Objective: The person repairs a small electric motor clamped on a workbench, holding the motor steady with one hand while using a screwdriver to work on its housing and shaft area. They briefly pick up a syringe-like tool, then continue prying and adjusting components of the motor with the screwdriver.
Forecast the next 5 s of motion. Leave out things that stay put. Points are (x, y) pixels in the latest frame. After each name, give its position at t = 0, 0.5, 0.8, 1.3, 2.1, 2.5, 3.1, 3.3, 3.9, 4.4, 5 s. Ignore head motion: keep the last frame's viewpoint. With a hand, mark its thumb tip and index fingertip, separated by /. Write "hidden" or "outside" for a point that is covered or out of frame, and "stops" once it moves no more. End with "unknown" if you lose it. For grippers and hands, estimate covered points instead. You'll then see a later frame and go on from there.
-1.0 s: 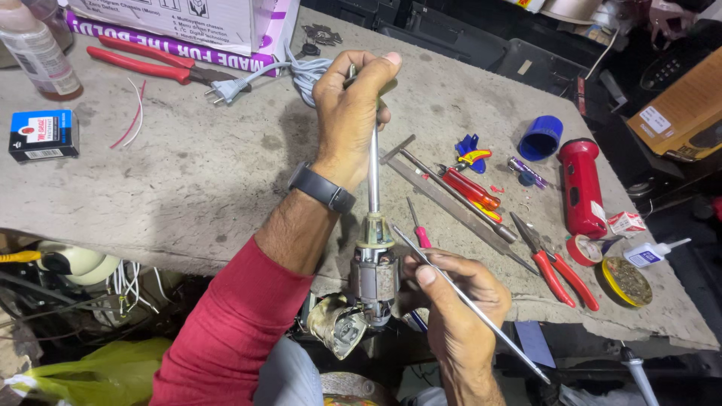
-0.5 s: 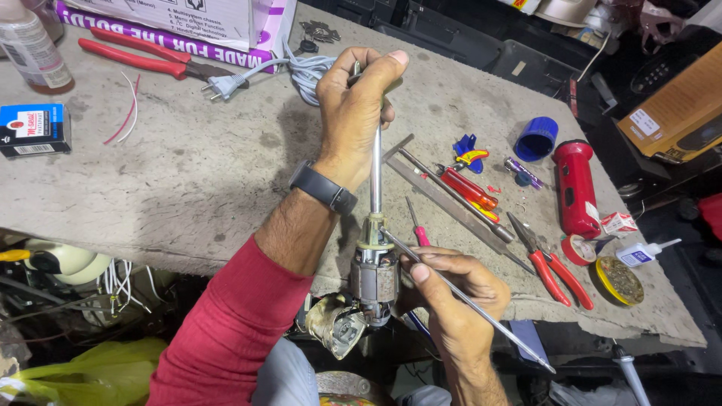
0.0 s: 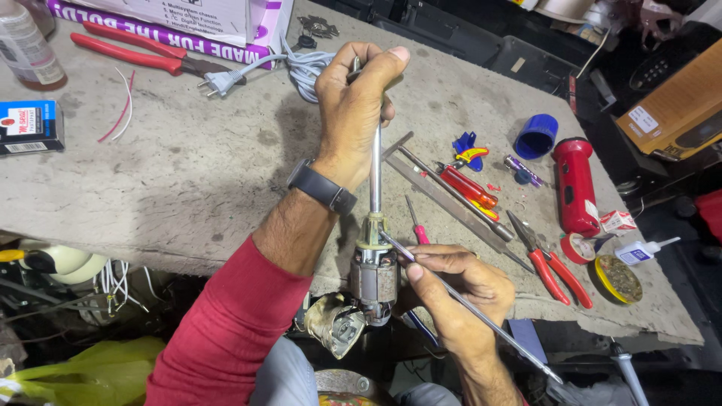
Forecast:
long steel screwdriver shaft: (470, 306) (464, 313) (455, 321) (467, 324) (448, 329) (466, 324) (453, 329) (451, 331) (459, 320) (442, 337) (456, 344)
left hand: (398, 54)/(385, 73) (399, 54)/(387, 70) (397, 55)/(383, 70) (396, 54)/(382, 66) (403, 53)/(384, 63) (404, 53)/(377, 61) (405, 55)/(384, 61) (403, 56)/(381, 61) (403, 56)/(384, 64) (400, 55)/(379, 63) (391, 52)/(385, 63)
right hand: (416, 272)/(421, 264) (411, 272)/(418, 266) (406, 273)/(412, 267) (425, 280)/(433, 274) (402, 275)/(412, 271) (418, 277)/(427, 271) (405, 276)/(415, 274) (404, 277)/(415, 274) (418, 279)/(426, 275) (398, 276)/(409, 275) (413, 287)/(423, 286)

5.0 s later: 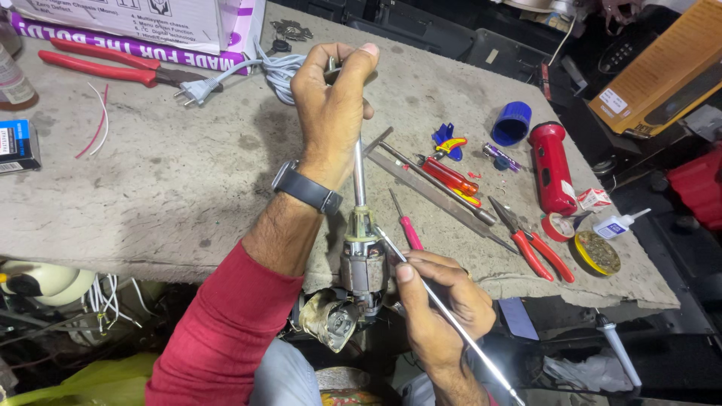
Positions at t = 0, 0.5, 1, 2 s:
long steel screwdriver shaft: (450, 317) (445, 309) (442, 310) (462, 260)
right hand: (406, 269)/(416, 267) (398, 259)/(407, 259) (395, 260)/(405, 258) (416, 249)/(418, 240)

